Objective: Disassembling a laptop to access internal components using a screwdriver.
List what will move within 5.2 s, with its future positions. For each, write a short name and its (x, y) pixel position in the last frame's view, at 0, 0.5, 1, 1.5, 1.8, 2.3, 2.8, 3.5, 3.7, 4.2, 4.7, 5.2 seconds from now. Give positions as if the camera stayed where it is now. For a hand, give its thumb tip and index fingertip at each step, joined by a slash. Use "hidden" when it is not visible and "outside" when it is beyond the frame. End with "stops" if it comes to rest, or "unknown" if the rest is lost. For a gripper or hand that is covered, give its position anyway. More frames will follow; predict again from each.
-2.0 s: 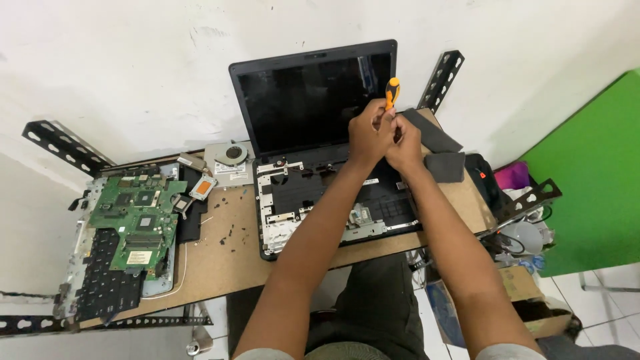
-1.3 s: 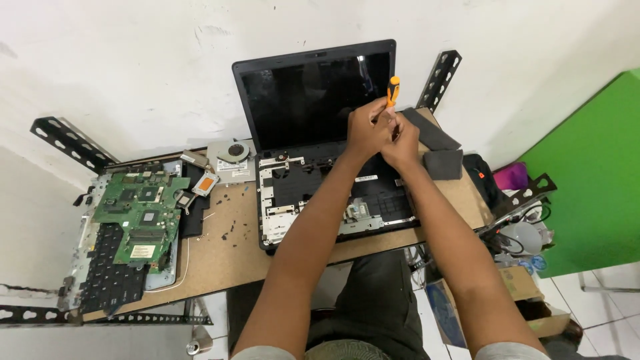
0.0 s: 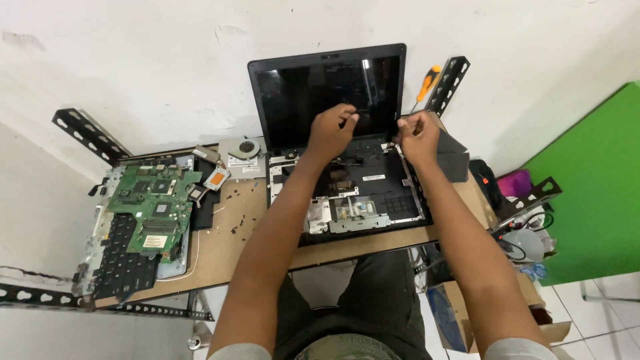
orange-handled screwdriver: (421, 95) (375, 97) (355, 107) (402, 124) (401, 135) (377, 142) stops
small dark gray foam pad: (453, 167) (453, 167) (453, 167) (453, 167) (453, 167) (453, 167) (442, 166) (414, 145) (371, 145) (352, 143) (350, 152) (357, 148)
left hand: (357, 116)/(356, 108) (295, 135)/(297, 138) (256, 138)/(255, 160) (252, 152)/(261, 157) (255, 151)/(263, 157) (256, 153)/(263, 159) (259, 153)/(266, 157) (259, 155)/(266, 158) (261, 156)/(268, 159) (262, 157)/(270, 159) (263, 156)/(271, 160) (267, 161)/(271, 159)
right hand: (401, 120)/(404, 124) (389, 122)/(387, 118) (385, 133)/(386, 129) (427, 140)/(433, 137) (425, 155)/(427, 149) (425, 159)/(423, 150) (441, 168)/(448, 150) (410, 136)/(424, 129) (365, 153)/(375, 127) (350, 153)/(347, 133) (349, 158)/(339, 151) (358, 155)/(349, 148)

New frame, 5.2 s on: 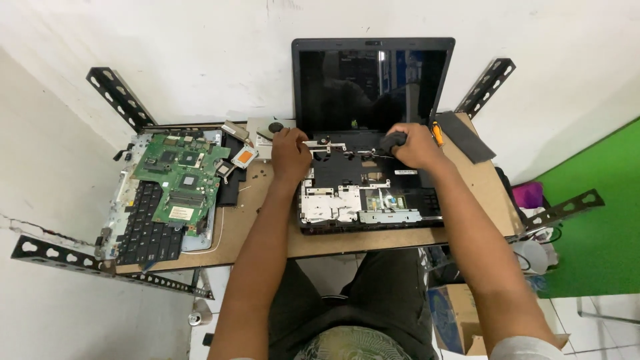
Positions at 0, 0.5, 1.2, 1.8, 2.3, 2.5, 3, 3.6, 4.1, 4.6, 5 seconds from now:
small dark gray foam pad: (393, 142) (391, 139) (404, 152) (414, 151) (412, 152) (408, 159) (397, 134) (395, 127) (397, 126) (390, 133) (371, 135)
right hand: (393, 149)/(384, 141) (391, 146)/(383, 135) (400, 160)/(398, 148) (422, 160)/(413, 152) (415, 156)/(408, 148) (406, 166)/(400, 158) (394, 142)/(393, 136) (399, 129)/(393, 124) (399, 128)/(392, 124) (391, 137)/(383, 131) (373, 137)/(362, 131)

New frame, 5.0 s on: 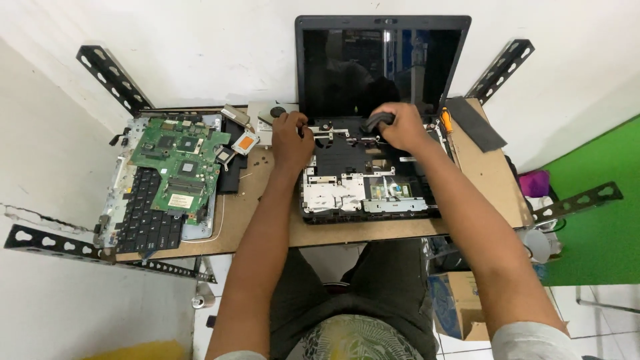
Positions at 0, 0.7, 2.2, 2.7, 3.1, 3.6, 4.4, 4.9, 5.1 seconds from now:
small dark gray foam pad: (377, 121) (354, 122) (350, 124) (355, 113) (366, 149) (380, 151) (377, 146) (370, 155) (378, 142)
right hand: (379, 123)/(368, 117) (365, 120)/(358, 117) (354, 123)/(343, 119) (362, 118)/(354, 119) (372, 157)/(367, 152) (393, 160)/(393, 161) (380, 155)/(369, 152) (373, 157)/(363, 159) (381, 147)/(376, 150)

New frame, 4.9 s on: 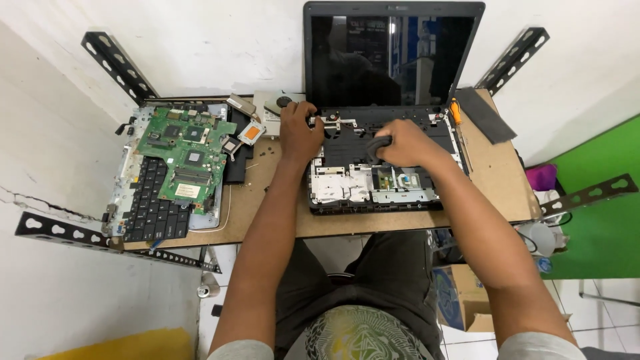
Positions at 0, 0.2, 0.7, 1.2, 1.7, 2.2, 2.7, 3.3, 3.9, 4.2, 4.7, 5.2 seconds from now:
small dark gray foam pad: (378, 146) (387, 133) (419, 117) (429, 141) (439, 147) (428, 147) (430, 151) (444, 146) (437, 149) (433, 146) (438, 164) (426, 157)
right hand: (381, 148)/(371, 150) (389, 138)/(384, 141) (413, 124)/(409, 118) (432, 143)/(425, 140) (442, 148)/(431, 142) (417, 145)/(422, 143) (424, 156)/(421, 143) (432, 145)/(435, 135) (430, 153)/(429, 142) (424, 149)/(428, 137) (430, 172)/(440, 162) (420, 165)/(432, 160)

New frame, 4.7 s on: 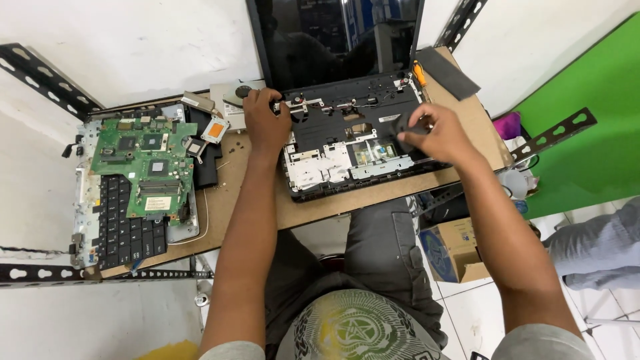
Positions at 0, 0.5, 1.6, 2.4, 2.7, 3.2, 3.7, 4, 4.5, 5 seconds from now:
small dark gray foam pad: (410, 130) (397, 125) (405, 90) (336, 157) (337, 156) (316, 176) (315, 171) (309, 161) (307, 167) (314, 180)
right hand: (403, 139)/(411, 127) (393, 133)/(404, 127) (407, 94)/(412, 95) (346, 161)/(339, 155) (347, 161)/(339, 156) (326, 183)/(316, 178) (325, 178)/(315, 173) (317, 166)/(309, 160) (317, 171)/(308, 166) (325, 182)/(314, 181)

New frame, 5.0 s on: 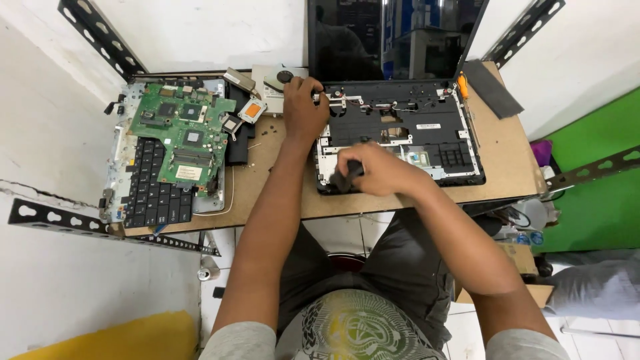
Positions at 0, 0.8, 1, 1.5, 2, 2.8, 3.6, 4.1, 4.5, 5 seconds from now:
small dark gray foam pad: (345, 175) (388, 138) (398, 134) (378, 150) (356, 167) (349, 172) (345, 170) (347, 164) (356, 172) (333, 140)
right hand: (356, 180)/(346, 177) (386, 156)/(381, 134) (399, 150)/(393, 132) (380, 156)/(368, 142) (356, 173)/(343, 166) (347, 179)/(340, 174) (345, 174)/(332, 167) (349, 168)/(335, 159) (359, 182)/(345, 175) (332, 144)/(326, 134)

